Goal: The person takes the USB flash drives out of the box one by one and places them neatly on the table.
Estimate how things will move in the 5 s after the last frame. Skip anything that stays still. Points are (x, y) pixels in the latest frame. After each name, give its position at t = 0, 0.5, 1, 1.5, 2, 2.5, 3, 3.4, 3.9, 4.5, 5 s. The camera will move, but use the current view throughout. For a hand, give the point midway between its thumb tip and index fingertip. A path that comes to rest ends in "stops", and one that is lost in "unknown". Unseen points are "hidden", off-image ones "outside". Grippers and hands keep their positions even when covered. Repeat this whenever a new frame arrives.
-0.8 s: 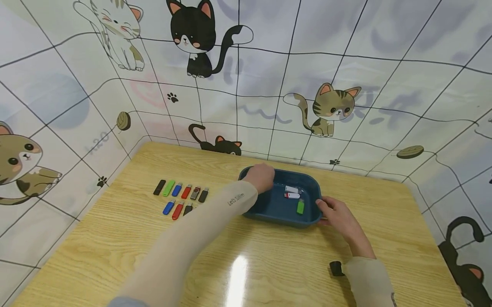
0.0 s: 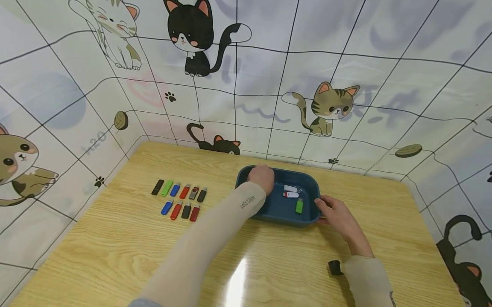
white and purple USB drive: hidden hidden hidden hidden hidden hidden (269, 180) (263, 181) (255, 180) (238, 178) (213, 179)
left hand: (271, 180) (269, 182) (271, 182) (273, 182) (273, 184) (275, 183) (268, 185) (266, 184) (260, 182) (243, 181) (217, 180)

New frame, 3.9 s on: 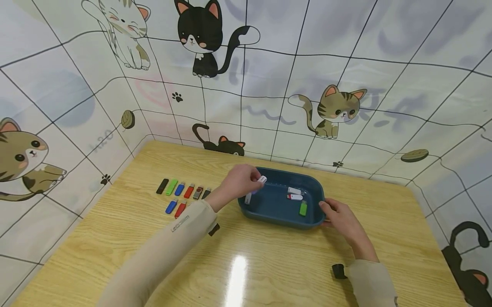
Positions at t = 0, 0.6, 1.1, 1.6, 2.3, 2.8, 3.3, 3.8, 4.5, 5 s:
white and purple USB drive: (261, 182) (243, 179) (218, 179) (195, 184) (165, 196) (162, 204) stops
left hand: (265, 184) (248, 182) (222, 181) (199, 184) (170, 198) (165, 204) (165, 204) (173, 187) (252, 181) (263, 190)

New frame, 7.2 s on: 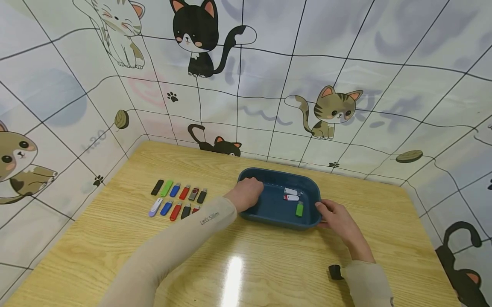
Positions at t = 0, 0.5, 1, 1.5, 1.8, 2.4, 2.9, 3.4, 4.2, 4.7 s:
white USB drive: hidden (258, 191) (253, 189) (245, 186) (236, 187) (214, 182) (189, 180) (167, 184) (145, 203) (143, 207)
left hand: (261, 192) (259, 191) (256, 191) (251, 188) (242, 188) (219, 184) (194, 181) (172, 184) (151, 201) (149, 203)

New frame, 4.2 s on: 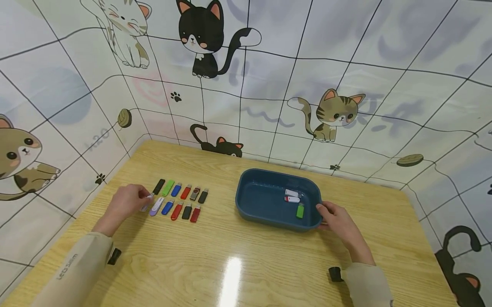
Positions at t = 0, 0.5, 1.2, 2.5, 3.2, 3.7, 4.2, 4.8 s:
left hand: (152, 200) (151, 203) (157, 186) (254, 179) (305, 208) (310, 211) (304, 214) (305, 208)

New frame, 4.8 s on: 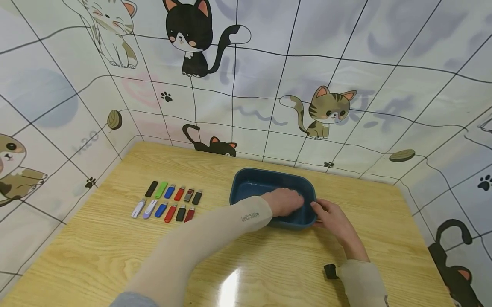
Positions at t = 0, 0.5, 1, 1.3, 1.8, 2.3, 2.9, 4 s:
green USB drive: hidden hidden hidden (287, 193) (258, 190) (223, 192) (189, 210) (182, 235)
left hand: (300, 206) (300, 207) (298, 201) (291, 195) (264, 191) (230, 193) (195, 210) (187, 236)

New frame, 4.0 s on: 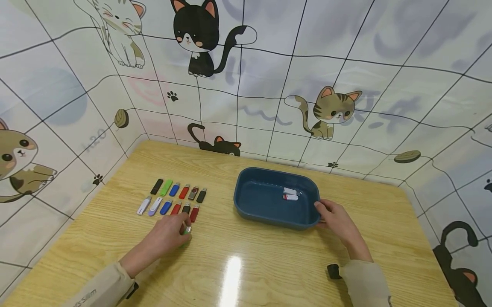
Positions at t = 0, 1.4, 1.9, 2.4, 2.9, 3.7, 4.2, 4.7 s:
white and red USB drive: (291, 197) (291, 197) (291, 197) (291, 197) hidden hidden (284, 207) hidden
left hand: (191, 233) (252, 198) (286, 195) (301, 201) (302, 208) (293, 206) (285, 204) (289, 208)

